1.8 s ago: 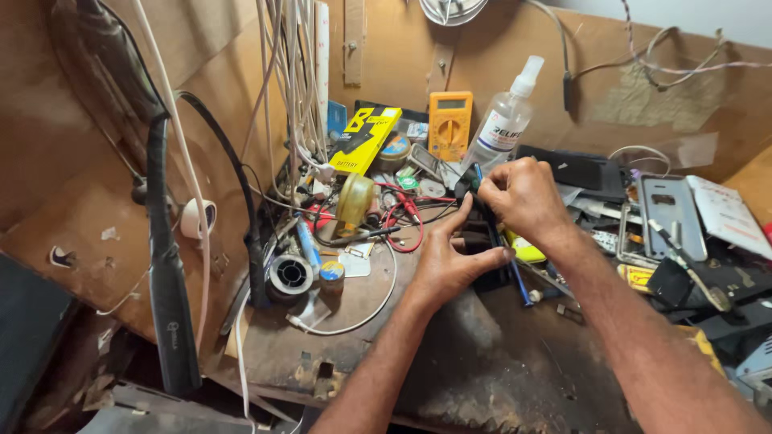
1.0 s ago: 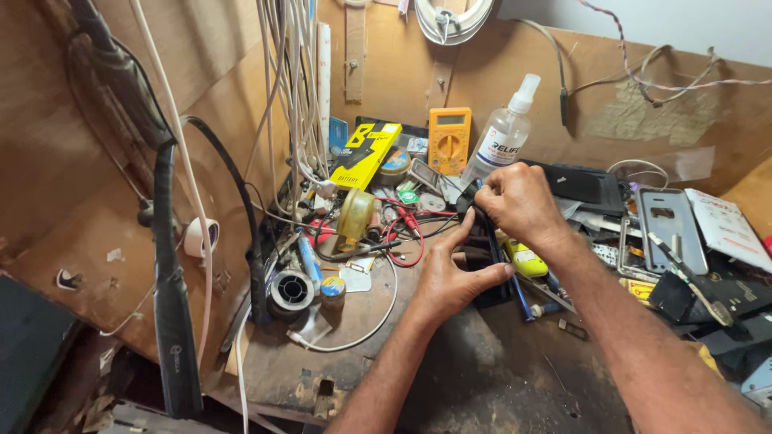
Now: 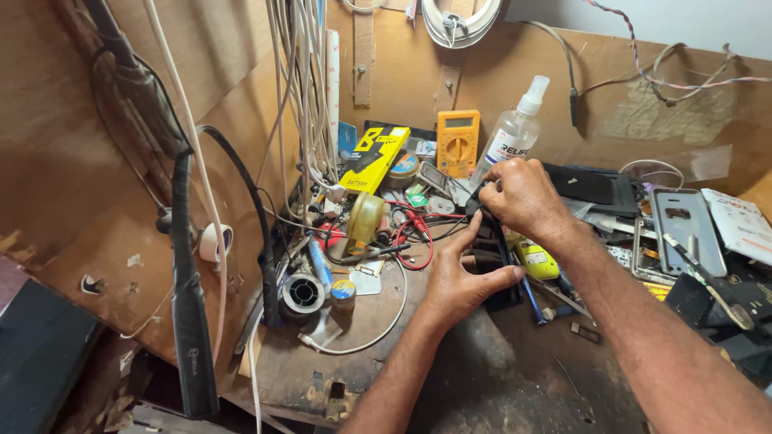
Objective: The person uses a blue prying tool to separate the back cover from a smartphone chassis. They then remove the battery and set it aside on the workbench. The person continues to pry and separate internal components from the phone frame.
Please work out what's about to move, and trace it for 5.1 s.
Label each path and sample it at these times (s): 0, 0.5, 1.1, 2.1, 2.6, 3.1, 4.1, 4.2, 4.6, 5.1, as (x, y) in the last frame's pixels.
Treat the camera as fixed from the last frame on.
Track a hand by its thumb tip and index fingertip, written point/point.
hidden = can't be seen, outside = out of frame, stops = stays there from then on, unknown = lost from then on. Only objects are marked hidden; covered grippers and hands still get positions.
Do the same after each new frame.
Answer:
blue phone back cover: (502, 247) (481, 234) (472, 241) (474, 240) (477, 240) stops
black smartphone chassis with battery: (492, 254) (474, 241) (467, 246) (470, 245) (473, 245) stops
left hand: (520, 274)/(479, 215) (500, 262)/(455, 205) (492, 267)/(453, 220) (489, 264)/(471, 219) (491, 267)/(477, 220) (492, 265)/(480, 222) (495, 265)/(475, 218) stops
right hand: (491, 189)/(487, 184) (514, 164)/(503, 169) (508, 283)/(488, 276) (496, 289)/(488, 272) (503, 287)/(490, 272) (508, 285)/(494, 273) (515, 285)/(497, 277) stops

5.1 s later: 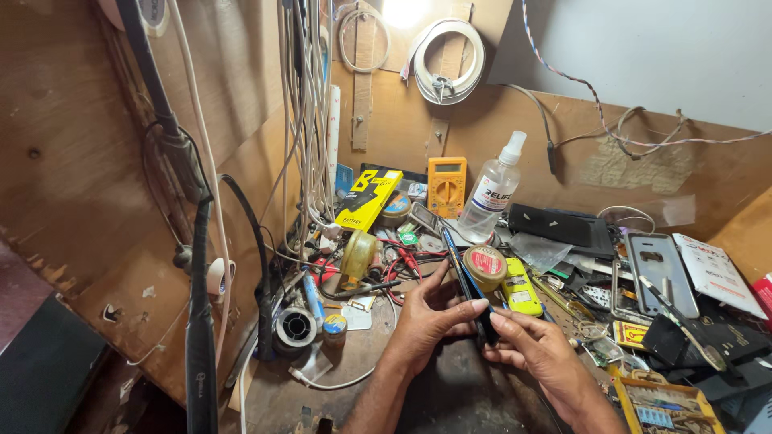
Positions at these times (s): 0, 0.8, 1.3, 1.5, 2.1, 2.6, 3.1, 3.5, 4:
blue phone back cover: (467, 280) (467, 279) (462, 274) (470, 274) (492, 279) (520, 296) (502, 305) (495, 304) (493, 304)
black smartphone chassis with battery: (463, 285) (464, 284) (460, 279) (467, 279) (488, 285) (520, 299) (499, 308) (491, 308) (490, 307)
left hand: (479, 306)/(464, 257) (485, 307)/(456, 260) (466, 286)/(462, 262) (471, 284)/(466, 262) (504, 307)/(488, 258) (512, 303)/(511, 278) (514, 302)/(503, 280) (507, 309)/(490, 273) (500, 305)/(453, 251)
right hand: (502, 323)/(483, 316) (504, 324)/(483, 324) (529, 324)/(504, 317) (522, 331)/(502, 324) (537, 329)/(521, 319) (560, 344)/(554, 324) (531, 363)/(540, 333) (527, 369)/(532, 336) (539, 354)/(532, 329)

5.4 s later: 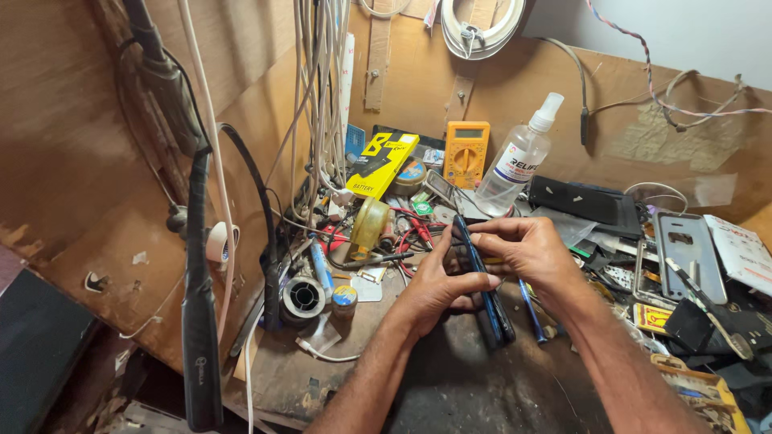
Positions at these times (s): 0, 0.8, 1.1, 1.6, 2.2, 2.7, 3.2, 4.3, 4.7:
blue phone back cover: (481, 278) (479, 280) (477, 282) (496, 293) (497, 304) (493, 314) (479, 322) (463, 319) (459, 320)
black smartphone chassis with battery: (485, 280) (482, 280) (481, 282) (502, 296) (508, 306) (505, 313) (510, 318) (517, 321) (526, 326)
left hand: (492, 282)/(477, 228) (490, 284)/(478, 229) (487, 283)/(468, 228) (513, 304)/(474, 232) (520, 317)/(490, 241) (509, 317)/(501, 258) (498, 322)/(497, 267) (470, 311)/(479, 268) (459, 309)/(474, 270)
right hand: (478, 237)/(468, 232) (469, 227)/(457, 218) (498, 244)/(487, 234) (525, 337)/(506, 309) (527, 345)/(511, 317) (525, 346)/(506, 318) (545, 343)/(514, 330) (565, 337)/(514, 333) (576, 344)/(523, 337)

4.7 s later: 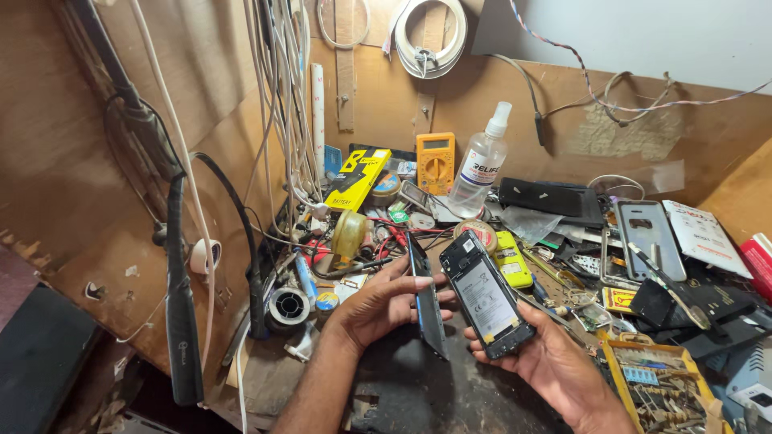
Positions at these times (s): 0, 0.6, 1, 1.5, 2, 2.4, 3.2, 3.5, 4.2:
blue phone back cover: (426, 297) (413, 307) (417, 238) (411, 221) (422, 230) (421, 227) (419, 219) stops
black smartphone chassis with battery: (485, 295) (492, 299) (491, 293) (497, 296) (503, 300) (511, 303) (498, 329) (452, 320) (446, 306)
left hand: (421, 283)/(436, 252) (416, 281)/(430, 266) (415, 222)/(414, 210) (401, 205)/(394, 181) (408, 210)/(391, 184) (459, 211)/(442, 160) (467, 363)/(482, 297) (438, 360)/(428, 298) (447, 340)/(423, 265)
right hand: (525, 304)/(485, 307) (533, 306)/(488, 310) (530, 301)/(486, 306) (541, 303)/(491, 308) (551, 309)/(495, 313) (564, 312)/(512, 306) (555, 282)/(508, 319) (553, 291)/(523, 304) (576, 284)/(563, 290)

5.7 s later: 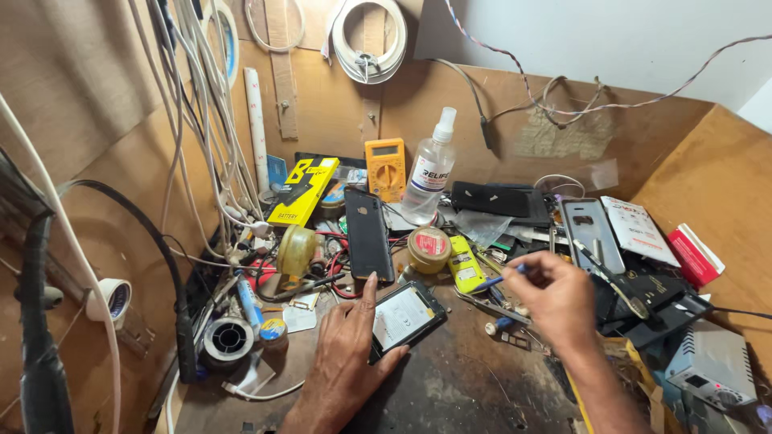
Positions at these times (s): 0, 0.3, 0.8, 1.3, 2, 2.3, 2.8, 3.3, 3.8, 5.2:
black smartphone chassis with battery: (401, 317) (400, 316) (400, 312) (403, 314) (383, 297) (351, 278) (365, 290) (364, 295) (400, 306) (403, 318)
slim blue screwdriver: (499, 278) (603, 242) (648, 236) (645, 239) (485, 311) (476, 299) (464, 282) (431, 286) (461, 334) (479, 282)
left hand: (402, 355)/(367, 274) (401, 354)/(366, 273) (400, 350)/(372, 275) (401, 352)/(370, 278) (386, 328)/(336, 256) (356, 308)/(289, 241) (369, 319)/(312, 249) (365, 325)/(310, 252) (401, 336)/(354, 262) (398, 351)/(365, 276)
right hand: (506, 271)/(509, 268) (653, 206)/(633, 218) (654, 253)/(643, 227) (643, 257)/(647, 237) (462, 317)/(478, 296) (453, 323)/(491, 296) (440, 302)/(481, 282) (403, 303)/(445, 282) (436, 355)/(478, 319) (479, 282)/(482, 275)

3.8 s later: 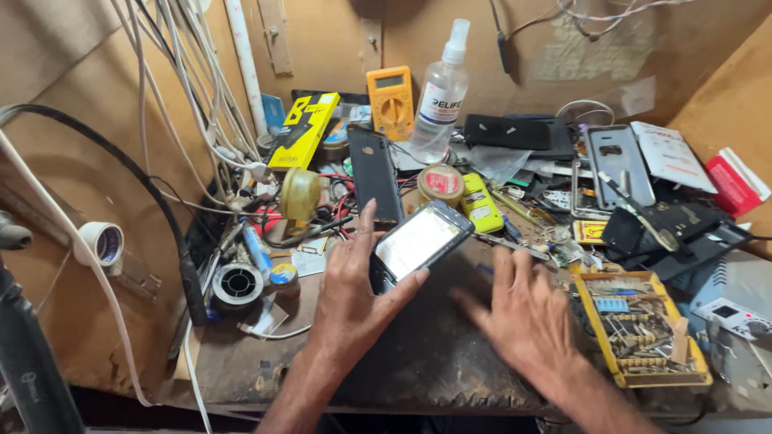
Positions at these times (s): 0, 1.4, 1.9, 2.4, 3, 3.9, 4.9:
slim blue screwdriver: (486, 271) (510, 220) (497, 223) (488, 224) (483, 227) (482, 219) (478, 227)
left hand: (420, 277)/(365, 201) (416, 292)/(378, 216) (415, 287)/(379, 213) (414, 289)/(376, 215) (414, 288)/(377, 215) stops
right hand: (456, 295)/(501, 257) (503, 218)/(505, 211) (490, 226)/(512, 192) (478, 229)/(500, 194) (478, 234)/(492, 196) (483, 219)/(492, 189) (479, 223)/(486, 190)

